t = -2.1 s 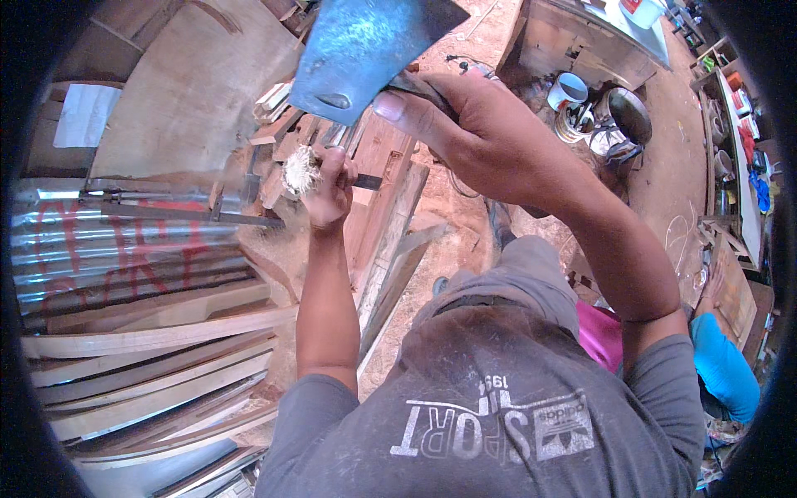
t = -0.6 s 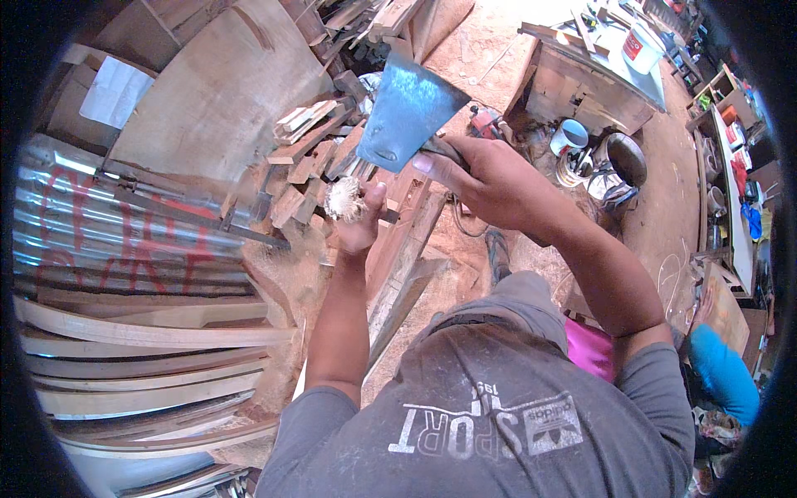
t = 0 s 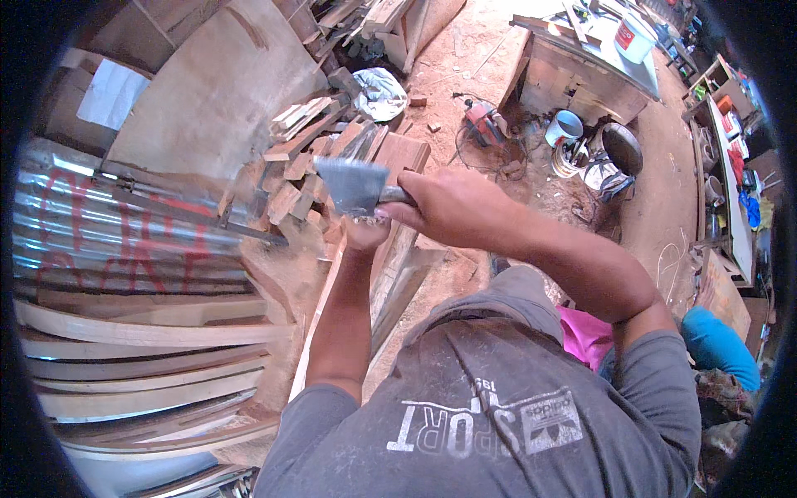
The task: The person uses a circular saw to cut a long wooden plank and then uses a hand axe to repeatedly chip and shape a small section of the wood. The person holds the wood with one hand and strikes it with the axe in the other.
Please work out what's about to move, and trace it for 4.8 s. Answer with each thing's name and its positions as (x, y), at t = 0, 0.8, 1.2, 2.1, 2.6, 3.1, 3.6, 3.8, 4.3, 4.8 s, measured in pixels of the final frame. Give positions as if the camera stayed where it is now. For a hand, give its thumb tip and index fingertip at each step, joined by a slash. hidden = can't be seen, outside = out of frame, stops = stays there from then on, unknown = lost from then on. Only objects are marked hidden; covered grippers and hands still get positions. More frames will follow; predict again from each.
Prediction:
hand axe with wooden handle: (364, 189) (356, 191) (295, 157) (324, 243) (300, 237) (253, 223) (276, 228) (250, 238) (224, 249) (329, 226)
chisel with frayed wooden handle: (364, 220) (349, 228) (349, 240) (339, 266) (343, 270) (328, 269) (325, 265) (327, 280) (314, 284) (310, 253)
left hand: (393, 202)/(379, 181) (370, 212)/(362, 197) (374, 227)/(367, 214) (358, 238)/(351, 219) (369, 250)/(361, 231) (356, 257)/(349, 245) (353, 253)/(346, 246) (353, 271)/(350, 266) (340, 273)/(336, 267) (326, 245)/(318, 238)
right hand: (393, 207)/(409, 191) (377, 219)/(398, 202) (327, 237)/(358, 203) (358, 264)/(382, 233) (321, 286)/(341, 247) (283, 288)/(320, 246) (300, 278)/(334, 244) (280, 307)/(313, 263) (254, 309)/(296, 264) (348, 268)/(372, 255)

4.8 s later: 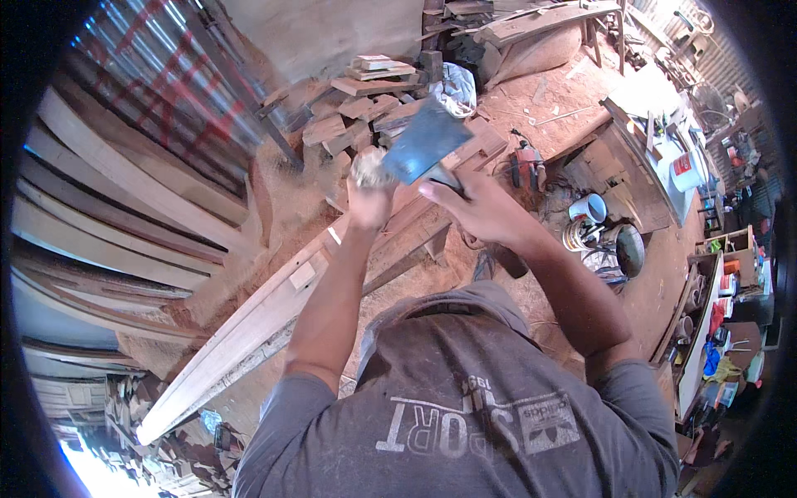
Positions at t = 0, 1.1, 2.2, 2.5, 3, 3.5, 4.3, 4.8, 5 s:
hand axe with wooden handle: (430, 149) (513, 130) (542, 73) (537, 76) (551, 87) (440, 103) (432, 98) (407, 107) (404, 105)
chisel with frayed wooden handle: (370, 171) (500, 136) (528, 83) (521, 86) (526, 95) (356, 144) (352, 154) (353, 159) (362, 151)
long wooden plank: (336, 243) (350, 244) (306, 275) (304, 281) (349, 248) stops
left hand: (392, 172)/(386, 162) (332, 296)/(310, 251) (382, 237)/(358, 221) (376, 240)/(346, 237) (356, 261)/(322, 239) (376, 123)/(366, 120) (392, 136)/(365, 150) (398, 133)/(371, 152) (401, 125)/(376, 145)
right hand: (427, 194)/(446, 198) (502, 151)/(505, 153) (539, 96)/(542, 98) (533, 103)/(535, 102) (538, 111)/(542, 114) (440, 143)/(437, 130) (461, 113)/(456, 114) (440, 118)/(436, 120) (437, 116)/(433, 119)

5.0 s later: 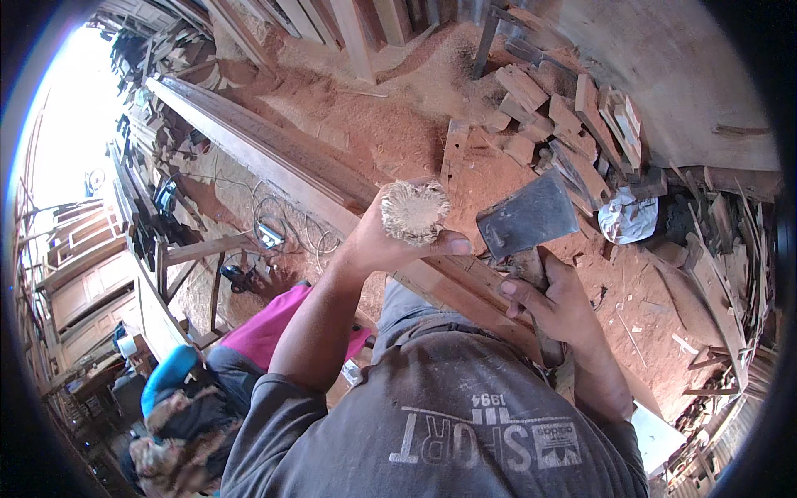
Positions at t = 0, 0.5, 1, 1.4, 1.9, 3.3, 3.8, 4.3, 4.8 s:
hand axe with wooden handle: (526, 224) (534, 208) (531, 188) (414, 214) (486, 116) (518, 117) (545, 152) (490, 219) (453, 252)
chisel with frayed wooden handle: (413, 213) (415, 212) (404, 212) (391, 245) (386, 217) (407, 230) (406, 233) (353, 240) (360, 250)
left hand: (467, 251)/(435, 224) (469, 247)/(435, 221) (462, 240)/(429, 221) (442, 244)/(443, 208) (440, 228)/(437, 208) (451, 241)/(438, 236) (447, 241)/(447, 225) (403, 227)/(405, 206) (411, 233)/(405, 206)
right hand: (508, 284)/(518, 266) (511, 276)/(526, 255) (508, 264)/(525, 240) (452, 259)/(471, 212) (475, 229)/(504, 169) (511, 270)/(511, 198) (557, 270)/(553, 213) (518, 279)/(529, 236) (490, 294)/(506, 246)

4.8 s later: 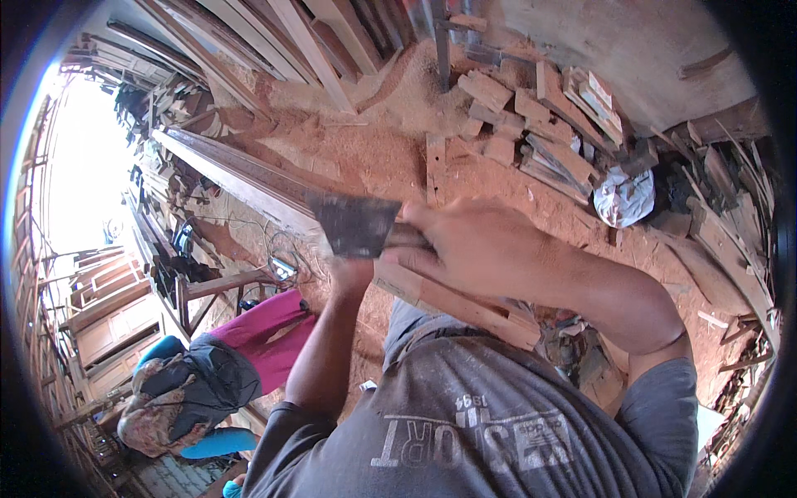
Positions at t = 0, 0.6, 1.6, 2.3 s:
hand axe with wooden handle: (364, 227) (389, 223) (450, 281) (510, 238)
chisel with frayed wooden handle: (324, 249) (338, 241) (413, 248) (386, 266)
left hand: (366, 230)/(358, 208) (380, 229)/(377, 207) (447, 287)/(447, 247) (453, 270)/(449, 239)
right hand: (398, 257)/(423, 217) (429, 260)/(452, 214) (479, 303)/(500, 261) (530, 298)/(552, 263)

